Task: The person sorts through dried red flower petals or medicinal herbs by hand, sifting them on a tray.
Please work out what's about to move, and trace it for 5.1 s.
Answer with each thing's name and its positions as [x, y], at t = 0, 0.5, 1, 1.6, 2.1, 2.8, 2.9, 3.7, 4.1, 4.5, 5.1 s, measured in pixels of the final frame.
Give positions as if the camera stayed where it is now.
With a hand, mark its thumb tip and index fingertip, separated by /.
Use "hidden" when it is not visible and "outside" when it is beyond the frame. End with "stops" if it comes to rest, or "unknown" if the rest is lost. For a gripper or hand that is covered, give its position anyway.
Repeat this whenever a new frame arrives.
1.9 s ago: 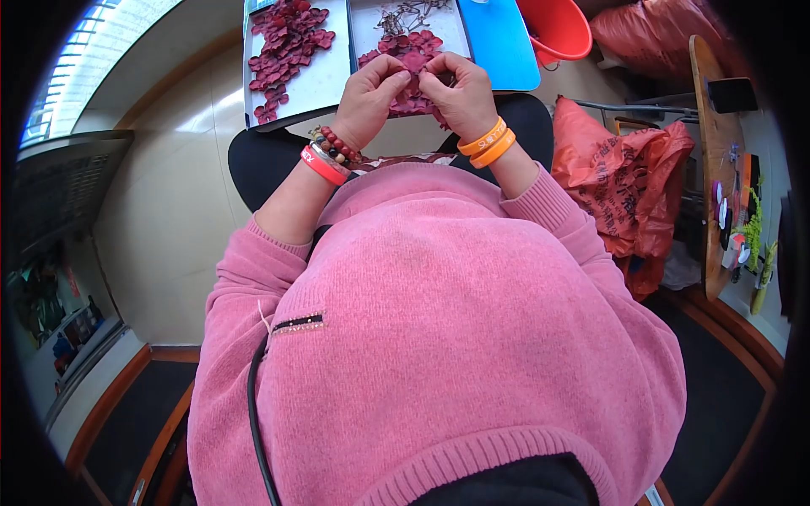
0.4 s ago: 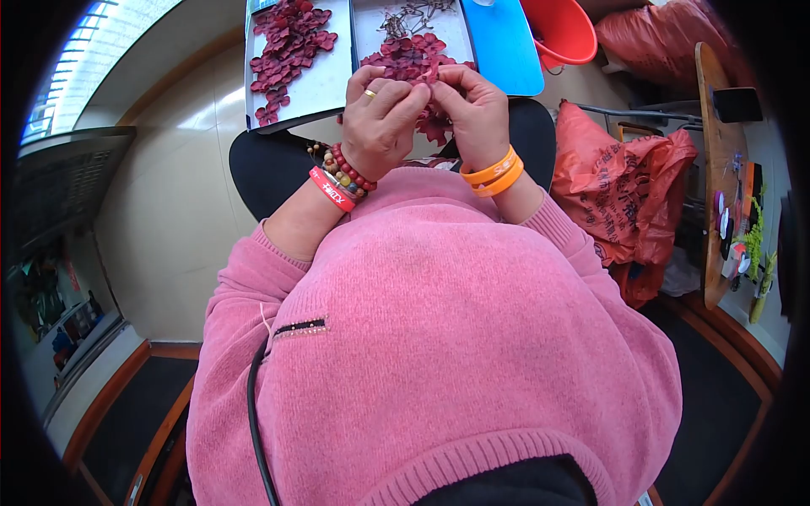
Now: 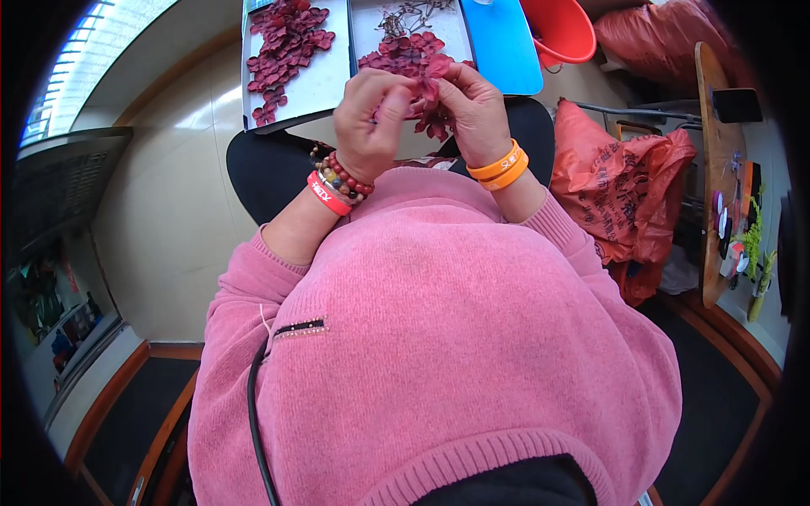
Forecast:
dark red flower sprig: [429, 106] [413, 113] [409, 116] [428, 141] [445, 140] [414, 122] [412, 121] [421, 114] [422, 112] stops
dark red petal piece: hidden hidden hidden hidden hidden [397, 82] [398, 83] [414, 94] [418, 89] stops
left hand: [401, 90]/[409, 80] [397, 96]/[403, 98] [392, 94]/[394, 93] [420, 119]/[417, 116] [410, 69]/[406, 63] [388, 92]/[407, 71] [388, 93]/[408, 77] [413, 97]/[415, 100] [412, 87]/[415, 90] [408, 87]/[411, 89] [409, 87]/[405, 90]
right hand: [433, 82]/[429, 79] [410, 97]/[411, 93] [412, 105]/[413, 105] [429, 127]/[428, 129] [446, 128]/[445, 129] [414, 110]/[413, 111] [414, 112]/[413, 113] [425, 99]/[430, 98] [427, 97]/[435, 95] [426, 96]/[433, 94] [424, 93]/[427, 92]

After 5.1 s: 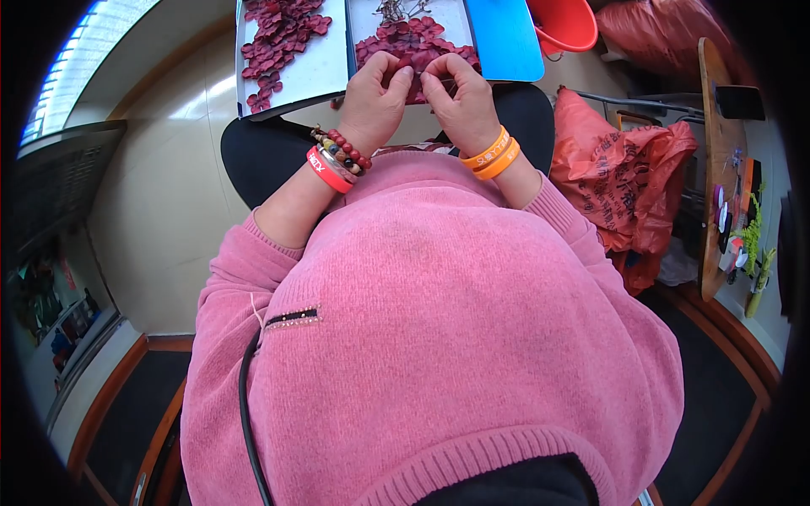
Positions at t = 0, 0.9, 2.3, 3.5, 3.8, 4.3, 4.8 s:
dark red flower sprig: [420, 91] [424, 88] [431, 103] [400, 112] [393, 120] [416, 115] [425, 127]
left hand: [409, 71]/[405, 74] [418, 82]/[423, 75] [407, 89]/[411, 80] [374, 74]/[392, 78] [379, 83]/[374, 99] [401, 88]/[402, 89] [415, 107]/[411, 111]
right hand: [424, 77]/[427, 76] [433, 80]/[439, 73] [431, 83]/[428, 83] [419, 99]/[411, 92] [398, 112]/[393, 94] [414, 95]/[413, 89] [424, 109]/[423, 108]

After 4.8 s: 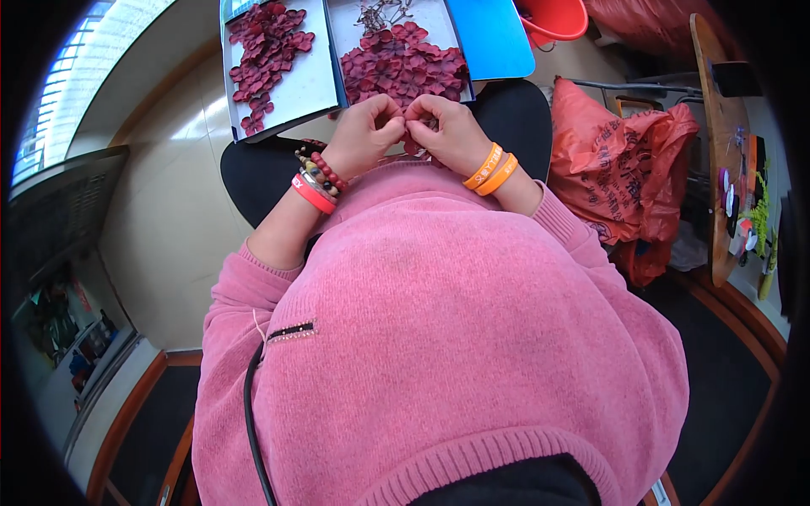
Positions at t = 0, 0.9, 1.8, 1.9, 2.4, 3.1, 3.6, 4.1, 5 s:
dark red flower sprig: [413, 139] [430, 129] [400, 109] [399, 110] [402, 109] [404, 107] [414, 124] [417, 127] [415, 120]
left hand: [400, 120]/[397, 123] [418, 86]/[399, 73] [386, 75]/[390, 78] [385, 76]/[391, 78] [391, 79]/[398, 78] [389, 96]/[392, 88] [393, 107]/[405, 95] [403, 113]/[412, 101] [395, 91]/[396, 84]
right hand: [410, 121]/[409, 120] [436, 116]/[438, 116] [406, 92]/[410, 89] [407, 90]/[411, 87] [407, 90]/[415, 88] [411, 93]/[411, 87] [415, 94]/[414, 93] [421, 98]/[424, 93] [419, 88]/[416, 90]

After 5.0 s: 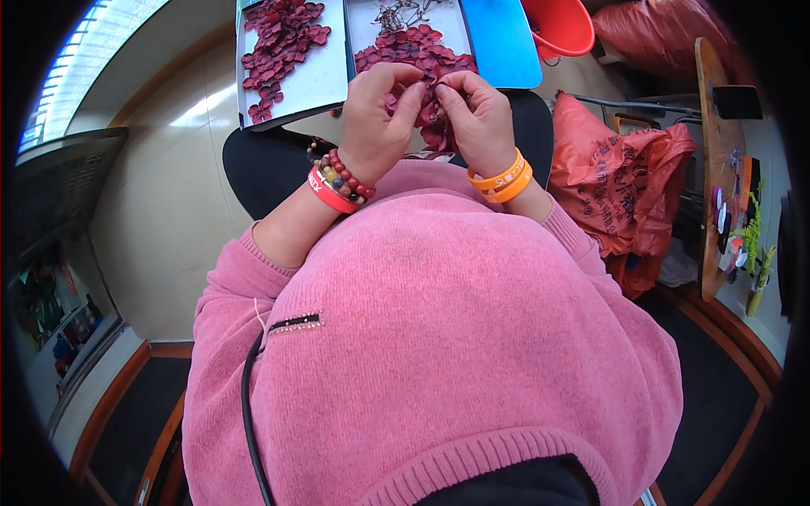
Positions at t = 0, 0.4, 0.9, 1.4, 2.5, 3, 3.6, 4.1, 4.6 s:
dark red flower sprig: [433, 119] [433, 123] [439, 128] [438, 122] [435, 122] [433, 123] [433, 125] [395, 129] [409, 120]
left hand: [417, 89]/[418, 81] [423, 88]/[422, 86] [426, 99]/[429, 86] [424, 98]/[422, 86] [425, 95]/[424, 81] [422, 98]/[422, 82] [426, 104]/[426, 95] [382, 84]/[401, 89] [389, 110]/[386, 101]
right hand: [439, 88]/[436, 90] [437, 93]/[437, 90] [434, 86]/[426, 100] [441, 83]/[437, 93] [437, 89]/[430, 96] [437, 92]/[428, 93] [433, 95]/[424, 104] [415, 111]/[415, 92] [424, 102]/[429, 98]

